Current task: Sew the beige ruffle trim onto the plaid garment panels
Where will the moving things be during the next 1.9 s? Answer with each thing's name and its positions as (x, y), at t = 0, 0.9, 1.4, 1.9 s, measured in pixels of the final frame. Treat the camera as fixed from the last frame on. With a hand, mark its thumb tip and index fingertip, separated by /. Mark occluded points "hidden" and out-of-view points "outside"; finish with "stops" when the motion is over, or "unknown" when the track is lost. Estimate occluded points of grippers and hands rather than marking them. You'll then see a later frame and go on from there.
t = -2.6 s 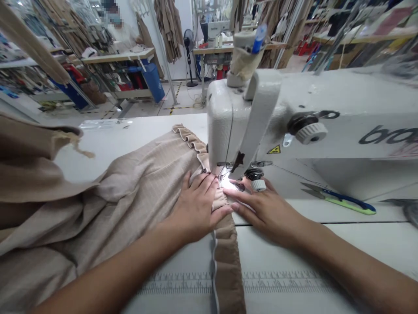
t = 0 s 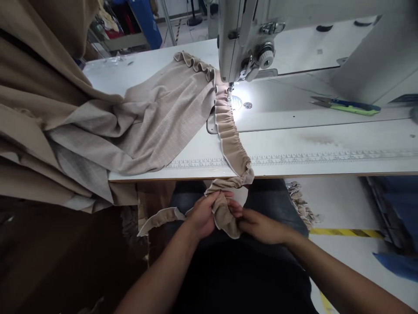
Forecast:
beige ruffle trim strip: (229, 192) (239, 195) (230, 183) (225, 147)
light beige plaid garment panel: (134, 126) (134, 126) (134, 126) (157, 121)
left hand: (222, 187)/(232, 195) (256, 244)/(261, 239) (251, 242)/(251, 220) (68, 169)/(60, 175)
right hand: (237, 221)/(228, 220) (268, 196)/(252, 189) (251, 189)/(226, 167) unknown

